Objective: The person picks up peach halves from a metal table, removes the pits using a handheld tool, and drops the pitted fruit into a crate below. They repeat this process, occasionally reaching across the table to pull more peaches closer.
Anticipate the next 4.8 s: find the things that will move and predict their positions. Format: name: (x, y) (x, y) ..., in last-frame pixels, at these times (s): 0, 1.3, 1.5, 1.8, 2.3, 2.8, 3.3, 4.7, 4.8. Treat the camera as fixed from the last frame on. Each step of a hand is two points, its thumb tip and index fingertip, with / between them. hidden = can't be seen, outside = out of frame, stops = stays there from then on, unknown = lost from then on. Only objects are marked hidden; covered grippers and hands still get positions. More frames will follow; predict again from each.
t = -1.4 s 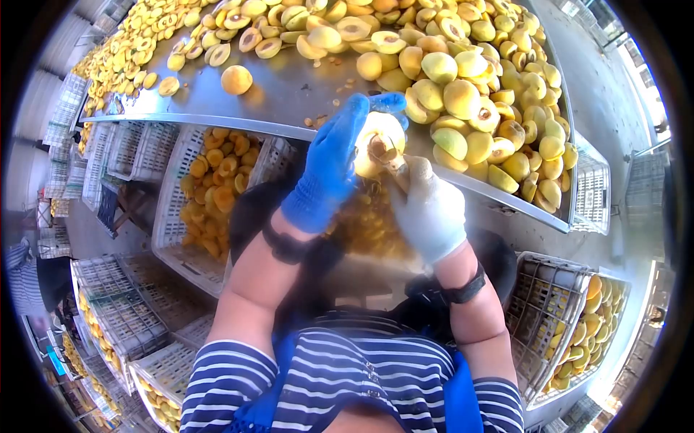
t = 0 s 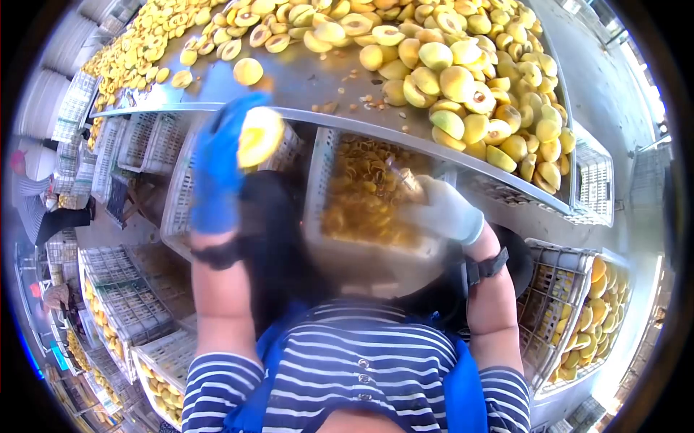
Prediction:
wooden-handled pitting tool: (406, 178) (380, 121) (374, 119) (372, 118) (361, 131) (372, 135) (386, 170) (414, 217) (417, 219)
yellow peach half: (396, 92) (369, 94) (362, 91) (357, 92) (362, 99) (378, 104) (355, 103) hidden hidden
left hand: (259, 113)/(256, 95) (371, 76)/(367, 70) (337, 61)/(368, 70) (333, 61)/(364, 68) (365, 80)/(379, 85) (376, 71)/(397, 91) (338, 69)/(370, 75) (391, 105)/(387, 101) (409, 123)/(409, 118)
right hand: (399, 215)/(405, 197) (371, 137)/(389, 130) (367, 137)/(384, 127) (363, 136)/(380, 126) (341, 155)/(339, 156) (357, 171)/(360, 167) (378, 201)/(382, 197) (411, 238)/(416, 213) (415, 240)/(418, 213)

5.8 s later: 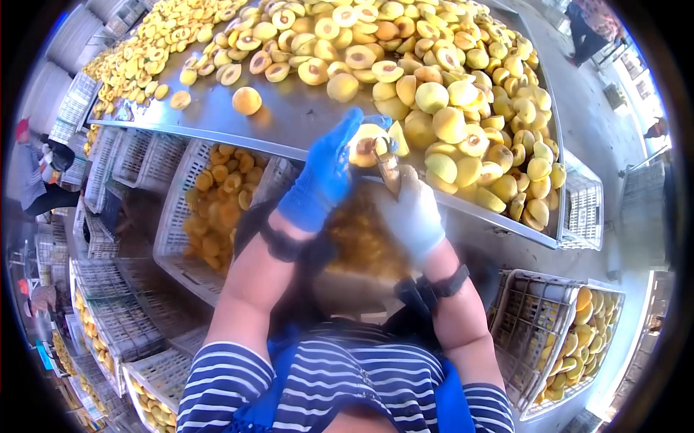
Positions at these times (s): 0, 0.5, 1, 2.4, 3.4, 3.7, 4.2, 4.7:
wooden-handled pitting tool: (388, 168) (365, 177) (405, 162) (378, 178) (399, 232) (425, 207) (400, 170) (371, 175)
yellow peach half: (368, 145) (363, 146) (392, 151) hidden hidden hidden hidden hidden
yellow peach half: (398, 139) (398, 139) (398, 139) (398, 139) (398, 139) (395, 129) (378, 156) (368, 149)
left hand: (355, 121)/(377, 116) (354, 122)/(372, 132) (384, 134)/(401, 126) (367, 121)/(388, 123) (284, 129)/(273, 105) (410, 143)/(409, 115) (361, 124)/(393, 120) (352, 122)/(374, 125)
right hand: (373, 185)/(393, 179) (374, 186)/(382, 183) (391, 173)/(403, 157) (357, 194)/(365, 191) (399, 244)/(401, 236) (421, 222)/(434, 212) (384, 184)/(396, 177) (365, 196)/(378, 185)

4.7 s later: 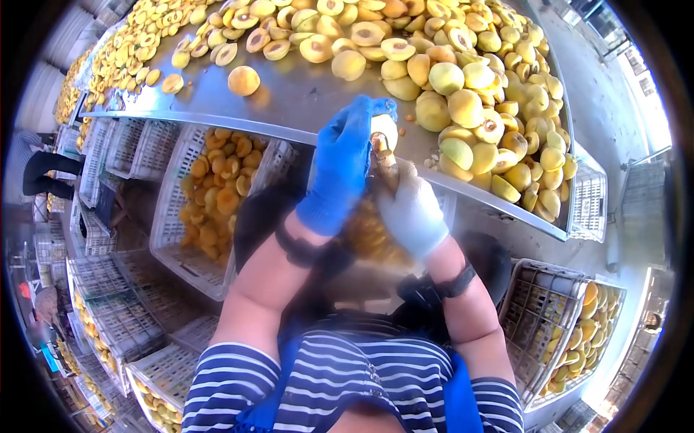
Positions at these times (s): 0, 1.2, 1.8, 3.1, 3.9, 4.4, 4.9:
wooden-handled pitting tool: (384, 160) (435, 200) (427, 176) (390, 190) (411, 178) (424, 170) (418, 152)
yellow peach half: (432, 111) (432, 111) (402, 135) (399, 158) hidden hidden hidden
greenish-yellow peach half: (457, 153) (457, 153) (457, 153) (457, 153) (465, 153) (407, 140) (382, 137)
left hand: (366, 102)/(389, 105) (421, 117)/(433, 88) (399, 104)/(427, 104) (401, 118)/(415, 128) (481, 161)/(476, 132) (412, 129)/(418, 103) (383, 117)/(399, 100)
right hand: (378, 183)/(391, 171) (432, 221)/(441, 207) (411, 196)/(430, 179) (370, 217)/(372, 210) (430, 246)/(429, 233) (408, 193)/(427, 178) (399, 157)/(422, 133)

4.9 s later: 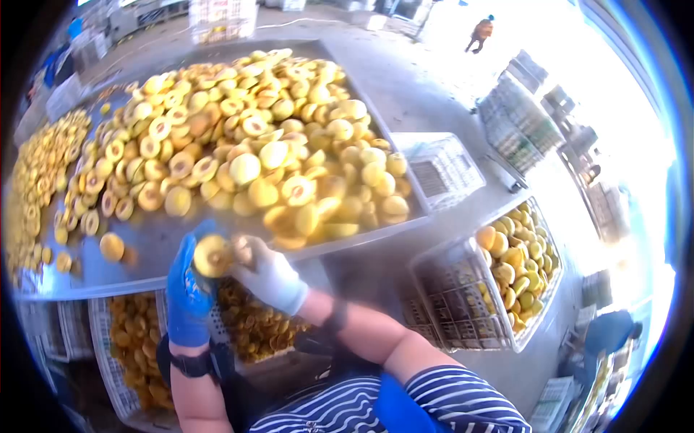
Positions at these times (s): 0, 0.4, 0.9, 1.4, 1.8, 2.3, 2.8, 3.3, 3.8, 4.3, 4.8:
wooden-handled pitting tool: (243, 253) (248, 252) (244, 258) (239, 246) (228, 284) (242, 256) (227, 267) (235, 262) (237, 264) (231, 272) (230, 277)
greenish-yellow peach half: (214, 257) (240, 250) (207, 253) (228, 252) (209, 246) (224, 246) (211, 255) (207, 254) (215, 256) (213, 254) (220, 254)
left hand: (201, 245)/(208, 223) (218, 245)/(225, 228) (176, 241)/(198, 220) (215, 246)/(223, 230) (189, 237)/(204, 218) (203, 241)/(209, 221) (195, 245)/(202, 228) (175, 239)/(200, 222) (206, 251)/(208, 233) (187, 243)/(204, 232) (212, 246)/(220, 232)
right hand: (231, 265)/(239, 236) (236, 260)/(243, 238) (232, 275)/(240, 258) (236, 260)/(241, 242) (226, 299)/(230, 281) (236, 277)/(249, 269) (227, 281)/(238, 274) (225, 283)/(241, 271) (233, 280)/(247, 269) (226, 290)/(229, 283) (226, 299)/(231, 308)

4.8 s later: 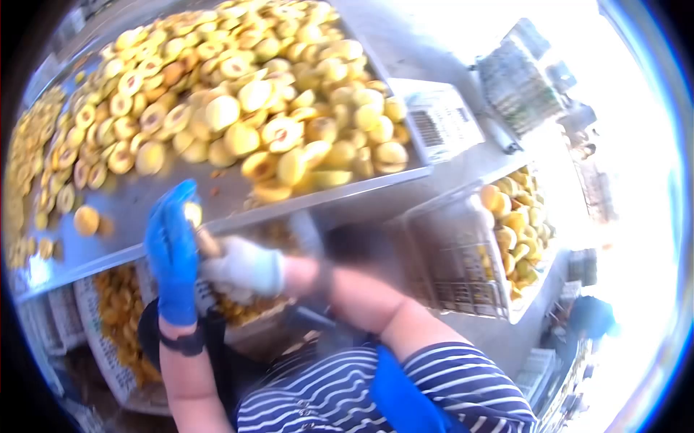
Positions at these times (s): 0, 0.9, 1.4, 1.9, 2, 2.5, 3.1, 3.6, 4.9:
wooden-handled pitting tool: (205, 240) (210, 254) (216, 253) (212, 258) (210, 255) (211, 255) (220, 258) (211, 265) (239, 275)
greenish-yellow peach half: (192, 214) (207, 229) (208, 228) (205, 231) (204, 229) (212, 230) (214, 234) (214, 241) (125, 264)
left hand: (181, 207)/(190, 189) (188, 203)/(201, 199) (193, 203)/(205, 197) (191, 209)/(200, 204) (182, 204)/(195, 199) (207, 202)/(217, 205) (207, 205)/(214, 201) (211, 208)/(219, 218) (116, 264)/(111, 228)
right hand: (201, 267)/(208, 277) (203, 280)/(213, 282) (205, 279)/(215, 280) (202, 289)/(207, 290) (204, 286)/(208, 288) (202, 287)/(208, 290) (219, 296)/(210, 290) (207, 300)/(212, 298) (245, 311)/(246, 306)

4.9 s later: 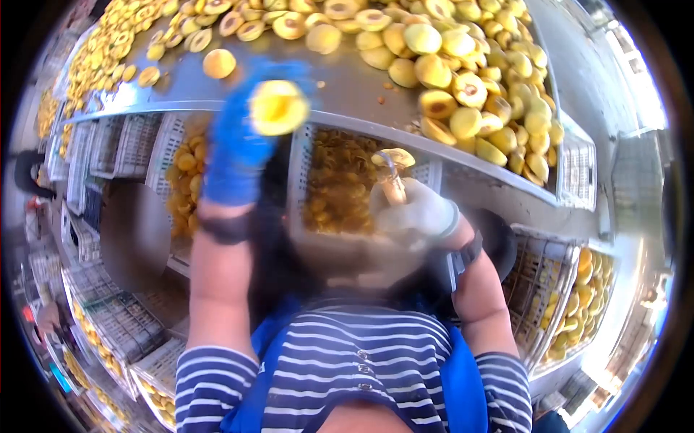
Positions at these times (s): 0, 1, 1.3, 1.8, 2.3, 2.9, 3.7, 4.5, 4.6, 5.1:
wooden-handled pitting tool: (393, 184) (458, 199) (477, 157) (419, 153) (398, 161) (404, 226) (445, 152) (425, 160) (422, 165) (420, 174)
yellow peach half: (437, 131) (438, 121) (435, 118) (404, 128) (397, 130) (278, 131) hidden hidden hidden hidden
yellow peach half: (437, 104) (437, 104) (437, 104) (437, 104) (437, 104) (437, 104) (442, 118) (438, 132) (439, 137) (299, 122)
left hand: (271, 101)/(282, 67) (452, 136)/(440, 113) (442, 117)/(444, 91) (397, 86)/(421, 89) (389, 85)/(411, 99) (278, 94)/(290, 77) (452, 106)/(461, 90) (440, 94)/(457, 106) (437, 98)/(457, 106) (300, 101)/(314, 87)
right hand: (378, 220)/(378, 216) (448, 211)/(449, 204) (462, 167)/(467, 166) (404, 171)/(416, 163) (383, 178)/(394, 164) (404, 251)/(406, 226) (429, 164)/(436, 155) (414, 181)/(408, 185) (419, 186)/(410, 191) (405, 203)/(405, 176)

